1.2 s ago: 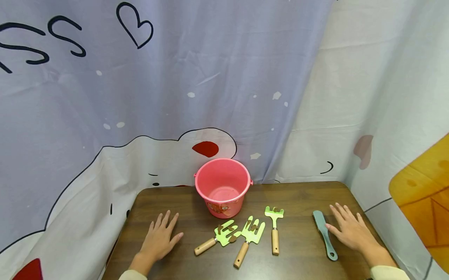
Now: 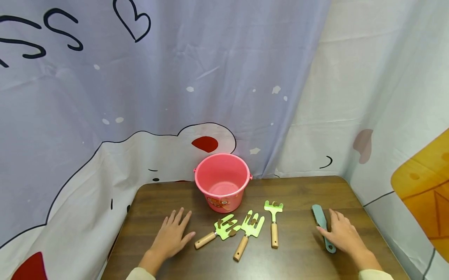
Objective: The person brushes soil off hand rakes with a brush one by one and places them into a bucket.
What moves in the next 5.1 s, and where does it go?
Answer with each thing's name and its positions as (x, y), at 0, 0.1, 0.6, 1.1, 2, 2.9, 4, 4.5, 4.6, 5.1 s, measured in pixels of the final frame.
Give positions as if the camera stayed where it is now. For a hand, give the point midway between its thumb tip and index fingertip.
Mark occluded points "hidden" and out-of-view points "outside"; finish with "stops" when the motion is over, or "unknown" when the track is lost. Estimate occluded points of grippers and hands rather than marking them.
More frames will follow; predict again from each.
gray-blue cleaning brush: (321, 220) (321, 220) (321, 220) (321, 220) (321, 217) (312, 206) (306, 208) (304, 210) stops
left hand: (193, 220) (194, 221) (200, 223) (207, 225) (211, 227) (213, 230) (211, 235) (208, 234) (208, 234) (207, 230)
right hand: (321, 216) (321, 216) (320, 219) (319, 220) (322, 220) (315, 211) (309, 211) (307, 214) stops

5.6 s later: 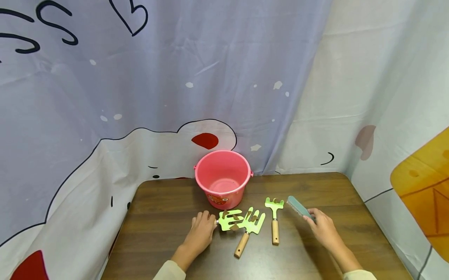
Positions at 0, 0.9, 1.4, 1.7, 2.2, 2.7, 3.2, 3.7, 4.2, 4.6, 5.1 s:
green hand fork rake with wooden handle: (222, 221) (236, 213) (243, 210) (245, 209) (247, 207) (248, 207) (248, 206) stops
gray-blue cleaning brush: (301, 209) (292, 207) (283, 208) (276, 208) (269, 210) (267, 210) (269, 210) (282, 206) (275, 207) (264, 209) (261, 211)
left hand: (215, 222) (227, 213) (233, 210) (236, 208) stops
right hand: (304, 213) (296, 211) (287, 212) (281, 213) (273, 214) (271, 215) (275, 214) (287, 211) (280, 210) (270, 213) (266, 216)

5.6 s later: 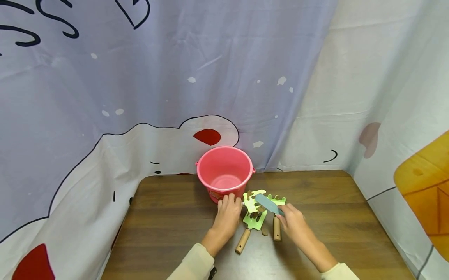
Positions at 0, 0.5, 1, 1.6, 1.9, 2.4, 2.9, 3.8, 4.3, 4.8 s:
gray-blue cleaning brush: (270, 206) (282, 202) (275, 203) (263, 209) (264, 208) (267, 206) (272, 204) (273, 204) (266, 206) (275, 204)
right hand: (275, 210) (287, 207) (281, 208) (268, 213) (270, 212) (273, 211) (277, 209) (278, 208) (271, 210) (280, 209)

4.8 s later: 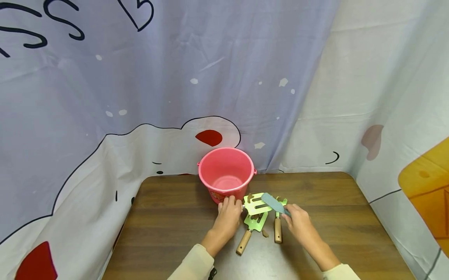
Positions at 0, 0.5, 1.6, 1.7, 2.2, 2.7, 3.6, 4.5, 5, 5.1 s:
gray-blue cleaning brush: (276, 205) (278, 203) (275, 206) (277, 206) (274, 204) (269, 209) (283, 203) (263, 207) (268, 205) (271, 205)
right hand: (281, 211) (282, 208) (280, 211) (283, 211) (280, 209) (275, 213) (288, 209) (269, 211) (275, 210) (277, 210)

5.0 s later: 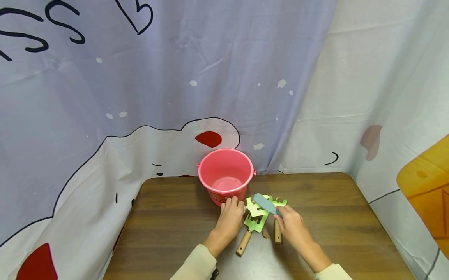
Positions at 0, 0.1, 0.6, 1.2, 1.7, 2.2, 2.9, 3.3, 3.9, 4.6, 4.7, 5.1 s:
gray-blue cleaning brush: (268, 206) (271, 206) (278, 203) (260, 208) (264, 205) (276, 202) (261, 207) (260, 208) (264, 206) (278, 199) (273, 201) (262, 209)
right hand: (274, 211) (277, 210) (283, 207) (266, 212) (270, 210) (281, 207) (267, 213) (264, 213) (270, 211) (281, 205) (277, 207) (267, 214)

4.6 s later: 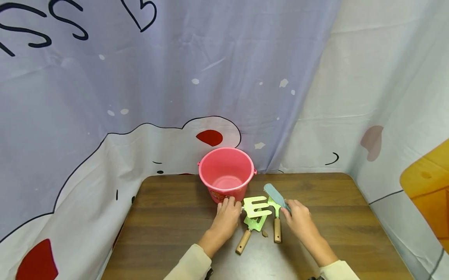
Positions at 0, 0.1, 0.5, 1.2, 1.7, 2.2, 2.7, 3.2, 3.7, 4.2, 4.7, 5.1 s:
gray-blue cleaning brush: (278, 198) (273, 200) (262, 208) (279, 204) (287, 201) (282, 200) (270, 204) (258, 208) (267, 205) (281, 202) (268, 204) (267, 206)
right hand: (281, 204) (277, 206) (267, 213) (284, 210) (291, 207) (286, 207) (274, 211) (263, 214) (272, 211) (285, 209) (274, 212) (273, 213)

